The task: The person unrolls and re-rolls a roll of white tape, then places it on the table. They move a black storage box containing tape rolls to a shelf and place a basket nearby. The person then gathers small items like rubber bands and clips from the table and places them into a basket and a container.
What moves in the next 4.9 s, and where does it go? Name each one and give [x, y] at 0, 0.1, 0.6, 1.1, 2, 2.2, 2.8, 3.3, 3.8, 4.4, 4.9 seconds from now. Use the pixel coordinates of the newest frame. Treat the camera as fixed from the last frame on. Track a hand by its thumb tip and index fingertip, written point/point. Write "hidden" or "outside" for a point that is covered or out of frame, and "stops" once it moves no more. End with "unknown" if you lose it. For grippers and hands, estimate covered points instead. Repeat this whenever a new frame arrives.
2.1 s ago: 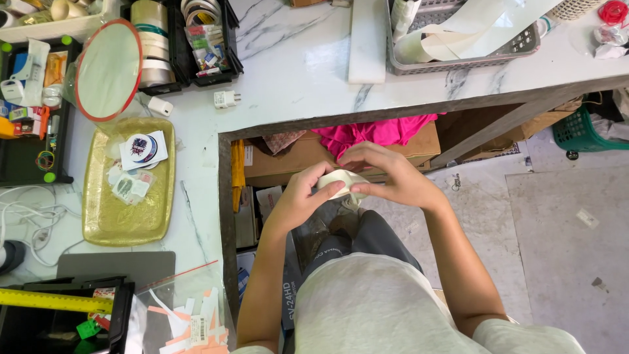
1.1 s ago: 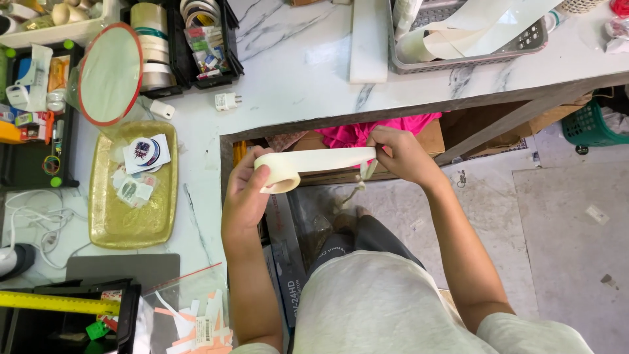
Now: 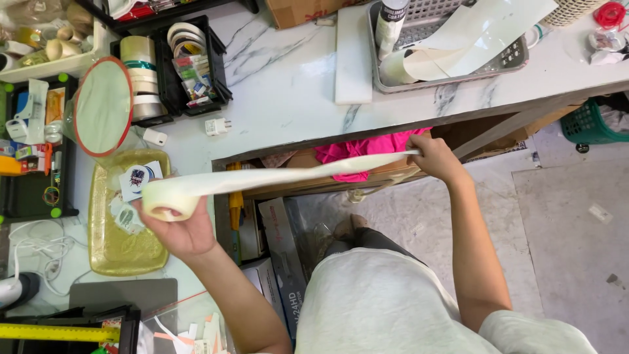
roll of white masking tape: [169, 200] [164, 199] [330, 187] [340, 185] [364, 178] [366, 183] [321, 167] [337, 173] [351, 195] [349, 200] [312, 188]
left hand: [138, 204]/[157, 185] [131, 214]/[142, 196] [322, 181]/[328, 177] [338, 176]/[339, 182] [356, 183]/[363, 177] [366, 190]/[373, 177] [316, 167]/[332, 160] [340, 189]/[339, 168] [352, 196]/[356, 199] [339, 188]/[353, 191] [290, 176]/[312, 185]
right hand: [412, 156]/[410, 144] [417, 156]/[410, 145] [371, 197]/[354, 150] [387, 176]/[374, 160] [376, 178]/[359, 162] [374, 171]/[357, 162] [366, 192]/[358, 192] [390, 185]/[376, 182] [385, 170]/[372, 142] [366, 211]/[346, 179] [388, 176]/[382, 172]

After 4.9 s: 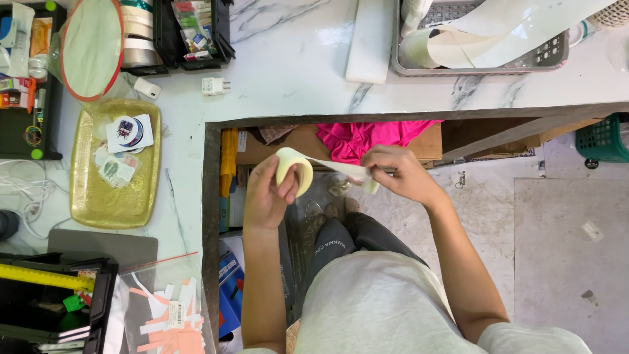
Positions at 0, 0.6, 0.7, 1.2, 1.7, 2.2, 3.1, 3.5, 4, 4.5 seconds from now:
roll of white masking tape: [293, 172] [242, 163] [219, 165] [192, 173] [197, 168] [324, 173] [308, 146] [334, 182] [335, 175] [269, 132]
left hand: [271, 157]/[293, 169] [216, 152]/[241, 163] [186, 157]/[204, 171] [164, 168]/[175, 179] [165, 166]/[176, 174] [312, 160]/[332, 166] [313, 167]/[312, 137] [333, 186]/[340, 184] [325, 163]/[343, 169] [258, 143]/[272, 117]
right hand: [375, 170]/[370, 165] [376, 171]/[379, 162] [384, 164]/[385, 158] [424, 157]/[408, 150] [415, 160]/[413, 143] [334, 178]/[319, 147] [376, 194]/[363, 196] [408, 112]/[390, 124] [347, 178]/[337, 163] [363, 185]/[351, 179]

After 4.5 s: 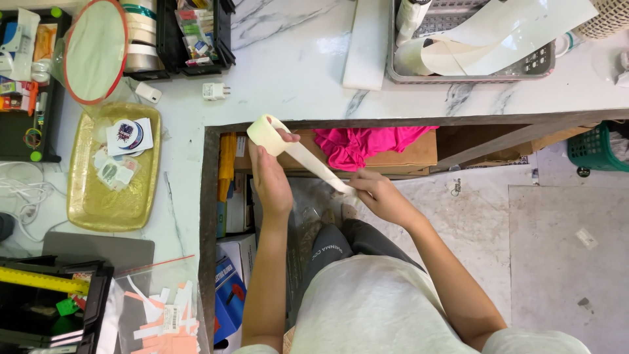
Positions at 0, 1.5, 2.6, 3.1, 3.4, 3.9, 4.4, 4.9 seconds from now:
roll of white masking tape: [269, 136] [304, 158] [326, 172] [224, 167] [159, 170] [231, 160] [333, 167] [294, 130]
left hand: [258, 146]/[273, 122] [311, 162]/[305, 157] [305, 157]/[327, 169] [180, 161]/[217, 177] [124, 174]/[139, 176] [200, 156]/[223, 149] [323, 152]/[341, 166] [286, 143]/[299, 121]
right hand: [360, 190]/[349, 184] [456, 139]/[431, 151] [353, 178]/[343, 160] [382, 165]/[368, 167] [424, 149]/[413, 143] [421, 154]/[418, 147] [347, 171]/[343, 156] [359, 203]/[353, 207]

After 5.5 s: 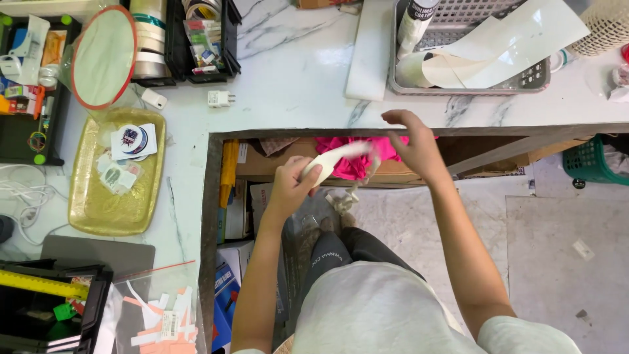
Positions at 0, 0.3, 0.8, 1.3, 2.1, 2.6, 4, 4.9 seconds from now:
roll of white masking tape: [317, 170] [323, 174] [304, 178] [211, 172] [299, 168] [303, 156] [288, 148] [315, 175]
left hand: [322, 169]/[320, 178] [326, 163]/[329, 176] [297, 164]/[310, 178] [189, 159]/[201, 173] [282, 156]/[304, 165] [282, 153]/[310, 145] [270, 147]/[294, 142] [312, 172]/[323, 175]
right hand: [391, 135]/[385, 121] [340, 187]/[331, 162] [348, 178]/[326, 164] [398, 163]/[386, 159] [369, 177]/[365, 150] [333, 182]/[326, 179] [331, 182]/[325, 180] [390, 112]/[372, 125]

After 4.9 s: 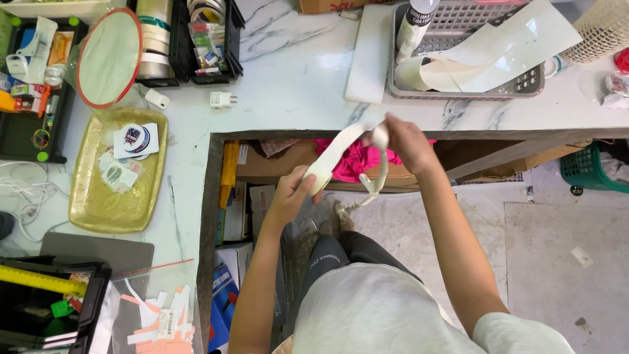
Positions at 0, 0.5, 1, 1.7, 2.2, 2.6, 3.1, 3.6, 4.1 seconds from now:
roll of white masking tape: [316, 179] [320, 162] [288, 144] [312, 182] [233, 173] [263, 172] [333, 182] [307, 156] [281, 109]
left hand: [312, 176]/[323, 179] [304, 154]/[326, 157] [280, 149]/[294, 135] [314, 181]/[317, 177] [208, 173]/[223, 187] [247, 162]/[262, 174] [324, 169]/[335, 185] [302, 145]/[315, 157] [279, 102]/[292, 114]
right hand: [390, 118]/[372, 131] [339, 177]/[333, 164] [331, 204]/[328, 202] [448, 116]/[419, 98] [390, 162]/[385, 157] [416, 139]/[411, 141] [342, 194]/[331, 171] [316, 169]/[299, 142] [288, 117]/[279, 100]

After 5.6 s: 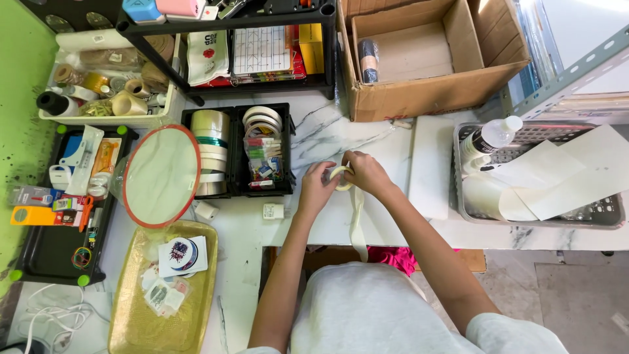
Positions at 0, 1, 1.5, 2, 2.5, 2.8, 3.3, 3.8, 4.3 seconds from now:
red-rimmed round hoop in plastic wrap: [161, 176] [161, 176] [161, 176] [161, 176] [102, 248] [126, 252] stops
black storage box of tape rolls: [237, 150] [237, 150] [237, 150] [237, 150] [237, 150] [237, 150] [230, 149] [225, 144] [224, 146]
left hand: [340, 176]/[334, 164] [318, 186]/[317, 179] [267, 244]/[265, 239] [248, 255]/[237, 246] [216, 237]/[209, 230] [215, 216]/[212, 208] [206, 187]/[202, 177] [201, 188]/[198, 162] [191, 181]/[201, 156]
right hand: [346, 173]/[347, 164] [327, 190]/[323, 178] [278, 216]/[258, 209] [232, 228]/[219, 198] [163, 241]/[153, 224] [197, 220]/[178, 196] [255, 178]/[256, 173] [246, 175]/[242, 167] [219, 186]/[206, 172]

